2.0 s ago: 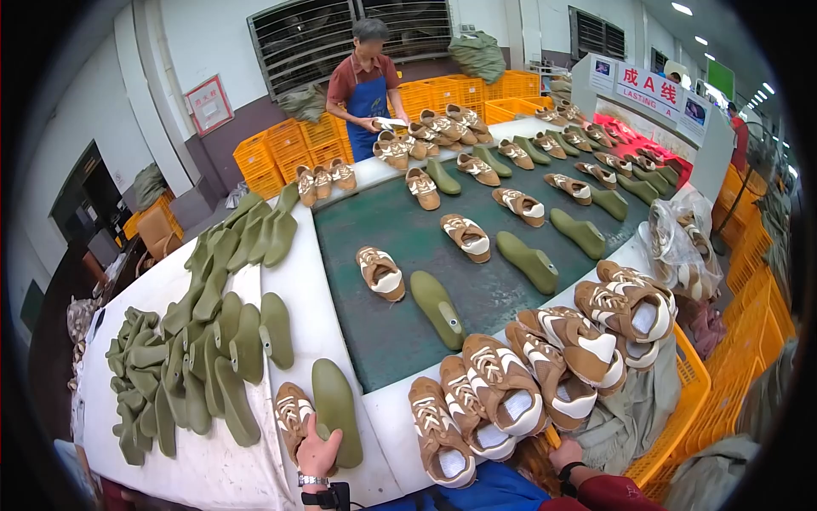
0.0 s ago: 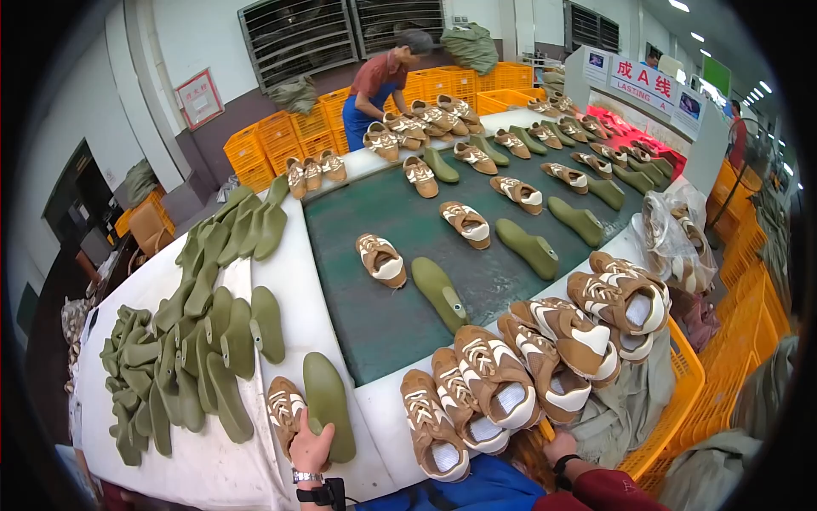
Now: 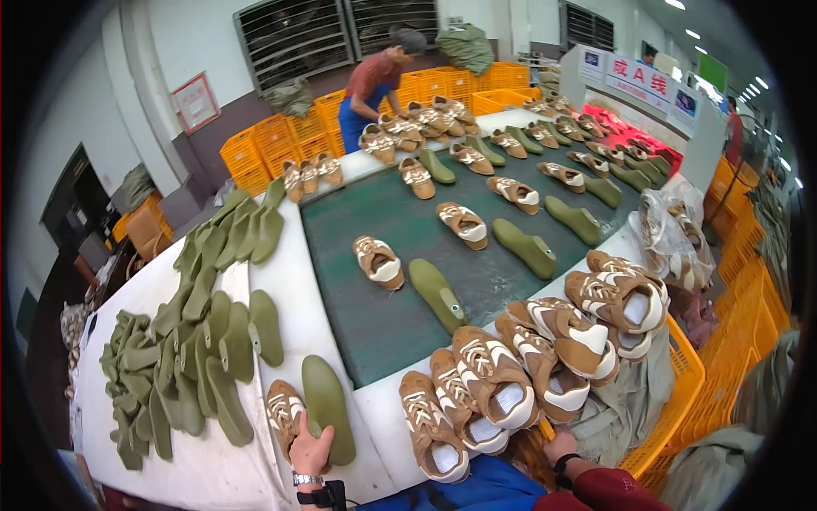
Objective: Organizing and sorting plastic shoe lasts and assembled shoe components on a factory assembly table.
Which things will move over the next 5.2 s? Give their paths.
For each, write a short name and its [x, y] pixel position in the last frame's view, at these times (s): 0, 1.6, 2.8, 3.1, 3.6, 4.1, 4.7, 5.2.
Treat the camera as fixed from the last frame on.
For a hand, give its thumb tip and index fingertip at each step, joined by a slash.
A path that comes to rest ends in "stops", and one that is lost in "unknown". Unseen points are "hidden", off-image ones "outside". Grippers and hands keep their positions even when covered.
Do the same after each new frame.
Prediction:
green plastic shoe last: [327, 408] [325, 405] [319, 410] [325, 400] [329, 398] [347, 360] [361, 321] [364, 328]
brown and white sneaker upper: [285, 411] [285, 411] [285, 411] [285, 411] [285, 411] [306, 363] [319, 321] [322, 335]
left hand: [329, 430]/[300, 413] [332, 428]/[303, 412] [335, 428]/[306, 412] [340, 418]/[313, 404] [342, 417]/[317, 402] [347, 377]/[323, 362] [360, 329]/[338, 317] [370, 333]/[341, 328]
right hand: [544, 441]/[553, 432] [547, 434]/[556, 432] [551, 434]/[561, 432] [499, 435]/[508, 429] [460, 448]/[465, 441] [552, 443]/[561, 438] [541, 443]/[542, 439] [543, 442]/[544, 435]

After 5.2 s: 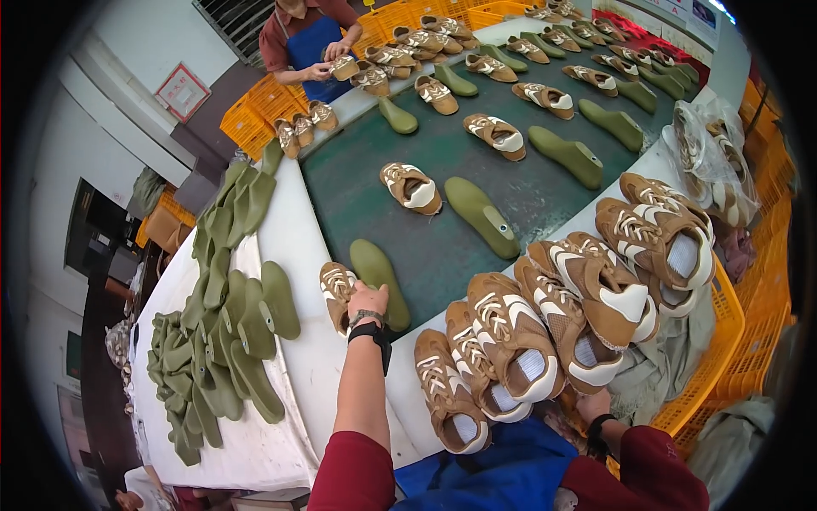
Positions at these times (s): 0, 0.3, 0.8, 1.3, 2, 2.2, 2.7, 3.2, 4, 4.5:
brown and white sneaker upper: [338, 294] [344, 297] [326, 306] [325, 310] [303, 319] [297, 301] [327, 232] [337, 233] stops
green plastic shoe last: [280, 300] [280, 300] [280, 300] [280, 300] [280, 300] [280, 300] [280, 300] [280, 300] [276, 313] [335, 382]
green plastic shoe last: [255, 317] [255, 317] [255, 317] [255, 317] [255, 317] [255, 317] [255, 317] [255, 317] [253, 310] [298, 373]
left hand: [387, 285]/[358, 283] [385, 323]/[352, 297] [350, 343]/[332, 334] [346, 338]/[329, 334] [294, 370]/[306, 354] [288, 345]/[300, 330] [343, 247]/[331, 253] [339, 255]/[319, 254] [280, 325]/[268, 336] [336, 398]/[313, 387]
right hand: [579, 393]/[581, 385] [580, 393]/[584, 386] [583, 391]/[589, 383] [583, 391]/[589, 382] [581, 390]/[587, 383] [582, 392]/[589, 384] [578, 394]/[578, 383] [573, 399]/[577, 389] [592, 388]/[601, 375] [592, 381]/[602, 371]

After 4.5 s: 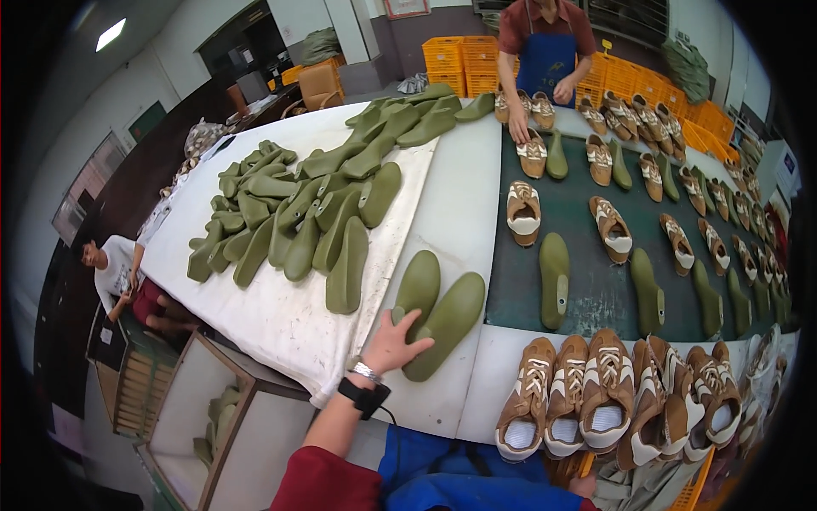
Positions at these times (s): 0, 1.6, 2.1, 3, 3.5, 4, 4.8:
green plastic shoe last: [447, 324] [457, 340] stops
green plastic shoe last: [415, 291] [416, 311] stops
green plastic shoe last: [379, 194] [379, 194] [379, 194] [377, 194] [417, 219] [406, 203] [406, 203]
green plastic shoe last: [336, 233] [336, 233] [336, 233] [336, 233] [336, 233] [341, 230] [397, 208]
left hand: [425, 337]/[406, 313] [358, 316]/[347, 289] [272, 326]/[257, 317] [263, 321]/[248, 313] stops

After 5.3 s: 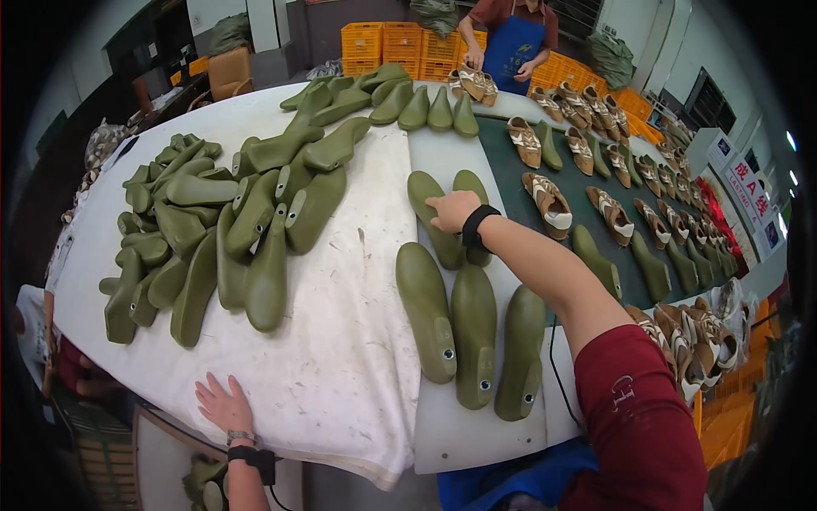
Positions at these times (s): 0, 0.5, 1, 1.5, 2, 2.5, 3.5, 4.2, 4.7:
green plastic shoe last: [471, 194] [486, 198] [507, 223] stops
green plastic shoe last: [434, 217] [455, 219] stops
green plastic shoe last: [315, 208] [315, 208] [311, 214] [410, 199] [427, 206] stops
green plastic shoe last: [336, 144] [336, 144] [336, 144] [336, 144] [336, 144] [336, 149] [391, 200] [380, 193] [380, 193]
green plastic shoe last: [267, 272] [267, 272] [267, 272] [267, 272] [267, 272] [267, 272] [267, 272] [256, 296] [316, 306]
left hand: [230, 380]/[207, 374] [230, 379]/[207, 374] [234, 386]/[209, 378] [231, 382]/[208, 375] [235, 384]/[212, 375] [236, 401]/[212, 385] [240, 384]/[215, 373] stops
right hand: [440, 220]/[436, 209] [457, 230]/[471, 206] [306, 209]/[301, 209] [415, 209]/[403, 209] [425, 196]/[404, 195] [336, 175]/[359, 152] [408, 196]/[408, 185] [292, 269]/[291, 261] [336, 323]/[326, 304]

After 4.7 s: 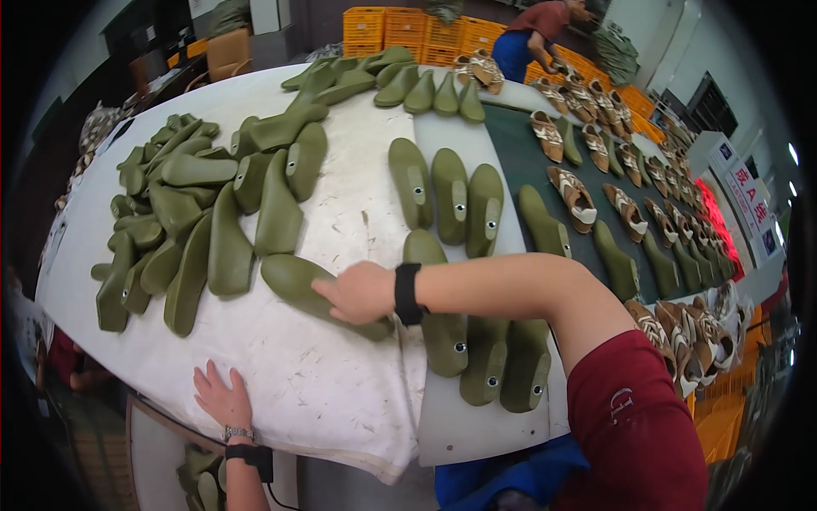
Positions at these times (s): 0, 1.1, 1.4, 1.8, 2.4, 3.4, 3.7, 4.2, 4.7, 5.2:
green plastic shoe last: [322, 294] [411, 202] stops
green plastic shoe last: [305, 160] [311, 155] [348, 198] [374, 229] stops
green plastic shoe last: [278, 208] [278, 208] [278, 208] [276, 211] [299, 249] [363, 293] stops
green plastic shoe last: [229, 245] [229, 245] [229, 245] [229, 245] [229, 245] [241, 266] [328, 147] [382, 121] stops
right hand: [342, 312]/[330, 291] [302, 167]/[301, 167] [359, 217]/[360, 219] [277, 225]/[259, 222] [327, 275]/[286, 276] [262, 299]/[235, 309] [315, 169]/[291, 162] [551, 205]/[525, 176] [751, 356]/[753, 334] [705, 390]/[704, 379]

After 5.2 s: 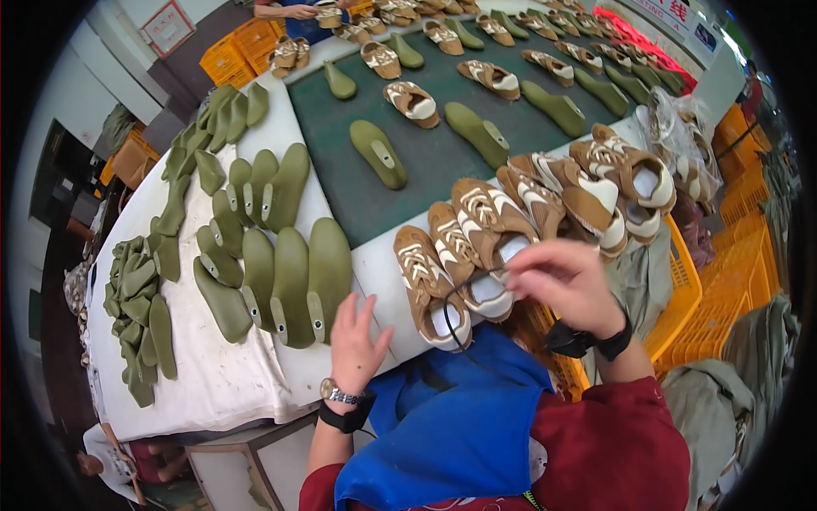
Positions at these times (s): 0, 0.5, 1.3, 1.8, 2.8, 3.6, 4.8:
brown and white sneaker upper: [430, 287] [432, 289] [401, 276] [370, 199] [318, 64] [361, 166] [397, 124]
left hand: [387, 331]/[371, 297] [425, 311]/[407, 275] [378, 292]/[354, 259] [558, 338]/[559, 249] [532, 485]/[583, 459] [492, 372]/[511, 385] [360, 386]/[373, 381]

